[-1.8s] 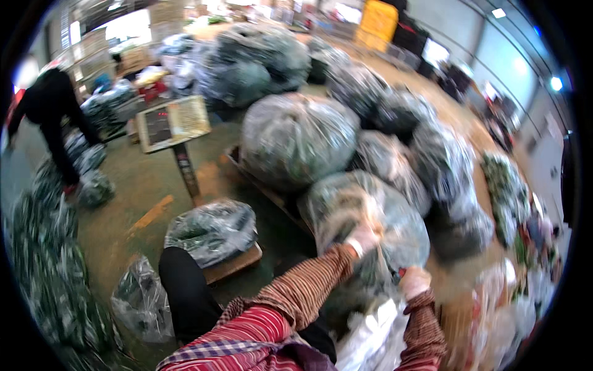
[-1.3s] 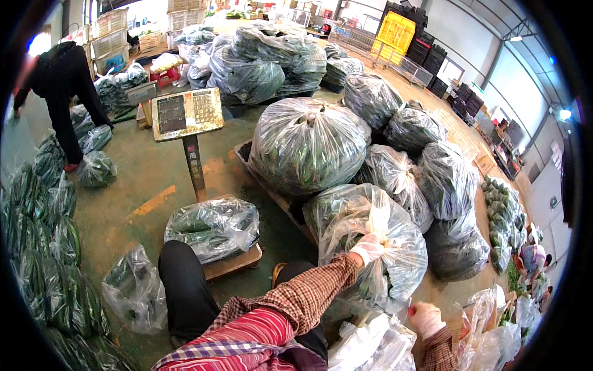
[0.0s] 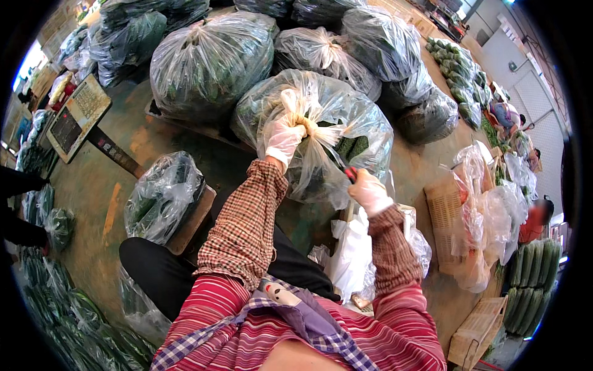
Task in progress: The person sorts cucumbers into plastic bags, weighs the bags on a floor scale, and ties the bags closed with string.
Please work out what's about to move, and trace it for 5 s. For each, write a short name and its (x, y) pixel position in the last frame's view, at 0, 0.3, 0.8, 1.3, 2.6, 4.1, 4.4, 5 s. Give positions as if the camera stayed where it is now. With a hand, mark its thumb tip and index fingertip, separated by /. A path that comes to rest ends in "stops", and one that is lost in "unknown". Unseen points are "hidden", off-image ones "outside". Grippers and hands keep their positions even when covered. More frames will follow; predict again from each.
red and black handled knife: (349, 173) (313, 168) (423, 172) (358, 152) (354, 152) (343, 75) (322, 127) (298, 93)
large plastic sack of cucumbers: (313, 134) (312, 134) (316, 134) (316, 132) (308, 131) (301, 125) (311, 120) (314, 124)
left hand: (303, 128)/(308, 126) (301, 127)/(308, 123) (298, 125)/(304, 117) (337, 144)/(308, 132) (279, 124)/(286, 119) (297, 101)/(289, 90) (258, 81)/(254, 85) (257, 85)/(256, 85)
right hand: (355, 184)/(359, 178) (312, 173)/(317, 169) (408, 174)/(408, 168) (365, 162)/(370, 167) (356, 170)/(360, 174) (340, 85)/(340, 72) (317, 137)/(315, 143) (290, 89)/(290, 87)

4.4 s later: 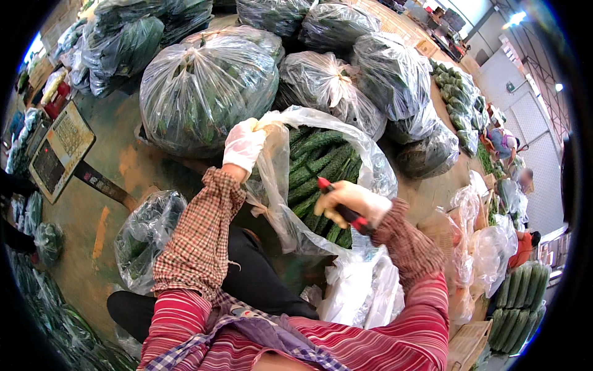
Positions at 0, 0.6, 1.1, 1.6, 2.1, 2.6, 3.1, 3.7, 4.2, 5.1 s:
red and black handled knife: (334, 196) (308, 144) (398, 197) (417, 253) (347, 197) (403, 224) (434, 227) (204, 90) (196, 71) (264, 81)
large plastic sack of cucumbers: (320, 178) (323, 182) (321, 187) (317, 186) (323, 190) (320, 190) (318, 197) (278, 169) stops
left hand: (266, 130)/(260, 133) (265, 140)/(263, 137) (253, 136)/(252, 135) (211, 170)/(183, 146) (331, 255)/(331, 250) (323, 287)/(328, 270) (336, 299)/(339, 284) (169, 149)/(170, 143) (130, 211)/(129, 202) (225, 81)/(188, 59)
right hand: (327, 208)/(324, 213) (300, 138)/(300, 136) (394, 189)/(391, 191) (413, 265)/(414, 264) (347, 213)/(367, 184) (396, 227)/(398, 230) (441, 207)/(438, 210) (191, 89)/(186, 98) (188, 68)/(184, 72) (252, 81)/(254, 86)

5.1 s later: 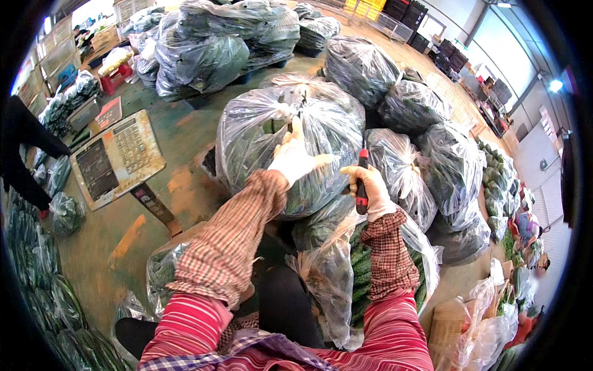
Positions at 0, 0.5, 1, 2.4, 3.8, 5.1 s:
red and black handled knife: (362, 172) (354, 189) (363, 185) (334, 162) (287, 141) (356, 92)
large plastic sack of cucumbers: (289, 148) (289, 153) (289, 152) (299, 155) (289, 150) (291, 151)
left hand: (326, 160)/(290, 118) (319, 171)/(312, 169) (325, 183)/(323, 183) (291, 163)/(271, 147) (254, 135)/(241, 117) (215, 127)/(207, 128)
right hand: (352, 169)/(351, 173) (358, 200)/(361, 198) (350, 182)/(353, 179) (341, 171)/(343, 167) (277, 138)/(277, 143) (348, 106)/(354, 98)

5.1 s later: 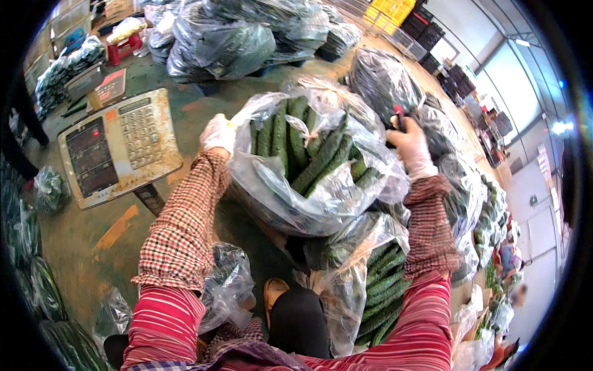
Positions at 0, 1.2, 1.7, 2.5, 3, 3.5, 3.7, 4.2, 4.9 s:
red and black handled knife: (398, 119) hidden (414, 234) (331, 366) hidden hidden hidden hidden hidden
large plastic sack of cucumbers: (310, 162) (304, 174) (302, 168) (308, 164) stops
small clear bag filled with cucumbers: (218, 286) (218, 286) (218, 286) (218, 286) (218, 286) (194, 305) (184, 328) (192, 335) (162, 347)
left hand: (236, 124)/(225, 123) (293, 255)/(306, 244) (224, 159)/(224, 142) (179, 276)/(180, 254) (142, 305)/(131, 295) (216, 329)/(211, 322) (108, 319)/(123, 315) (127, 351)/(123, 323) (136, 357)/(128, 317)
right hand: (388, 132)/(394, 123) (394, 170)/(398, 174) (405, 235)/(406, 235) (319, 370)/outside (361, 358)/(355, 360) (235, 295)/(239, 293) (247, 263)/(243, 267) (279, 261)/(285, 262) (211, 308)/(195, 288)

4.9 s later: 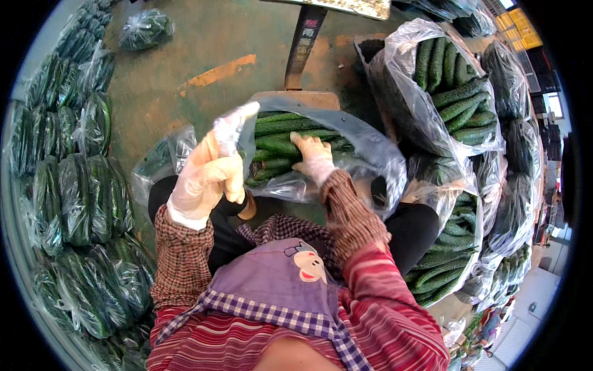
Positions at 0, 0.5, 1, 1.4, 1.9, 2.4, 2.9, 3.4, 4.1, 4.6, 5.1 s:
small clear bag filled with cucumbers: (306, 150) (282, 147) (273, 151) (275, 146) (285, 145) (290, 141) (301, 152) (299, 154) (310, 153) stops
long green cucumber: hidden hidden hidden hidden (301, 178) (295, 148) (384, 186) (390, 203) (423, 176) (419, 167) (476, 188)
left hand: (240, 161)/(249, 114) (222, 154)/(236, 113) (231, 160)/(242, 118) (223, 153)/(236, 112) (233, 155)/(244, 115) (230, 147)/(246, 115) (228, 131)/(244, 97) (230, 130)/(245, 95) (252, 127)/(260, 90) (245, 125)/(253, 90) (255, 124)/(256, 85)
right hand: (303, 169)/(298, 142) (325, 192)/(301, 171) (321, 194)/(303, 168) (316, 166)/(305, 132) (289, 192)/(290, 188) (266, 157)/(270, 140) (450, 179)/(418, 147) (446, 186)/(396, 149) (424, 191)/(410, 161) (402, 189)/(408, 159) (476, 181)/(474, 179)

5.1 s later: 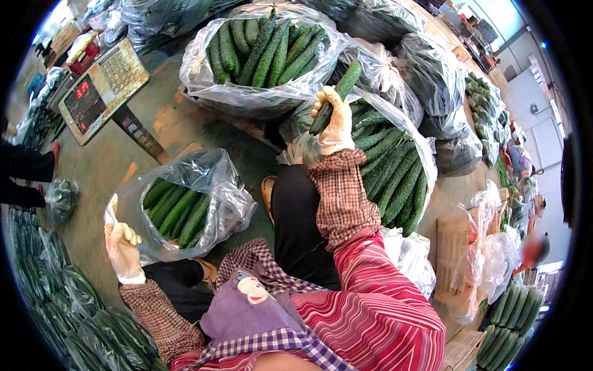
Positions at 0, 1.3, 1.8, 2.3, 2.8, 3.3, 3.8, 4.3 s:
small clear bag filled with cucumbers: (185, 206) (158, 216) (158, 216) (158, 216) (158, 216) (158, 216) (158, 216) (167, 212)
nearly empty clear plastic bag: hidden (151, 299) (128, 337) (131, 336) (144, 327) (141, 328) (139, 345) (139, 345)
long green cucumber: (335, 97) (63, 258) (108, 331) (125, 325) (160, 311) (142, 326) hidden hidden
left hand: (121, 222)/(114, 199) (176, 299)/(174, 304) (140, 361)/(127, 350) (143, 365)/(131, 354) outside/(135, 363) (143, 366)/(137, 360) (113, 296)/(88, 292) (119, 212)/(113, 223)
right hand: (327, 93)/(329, 93) (61, 264)/(53, 251) (118, 344)/(111, 341) (138, 340)/(132, 338) (147, 299)/(143, 299) (137, 309)/(127, 305) (171, 303)/(160, 298) (313, 238)/(312, 228)

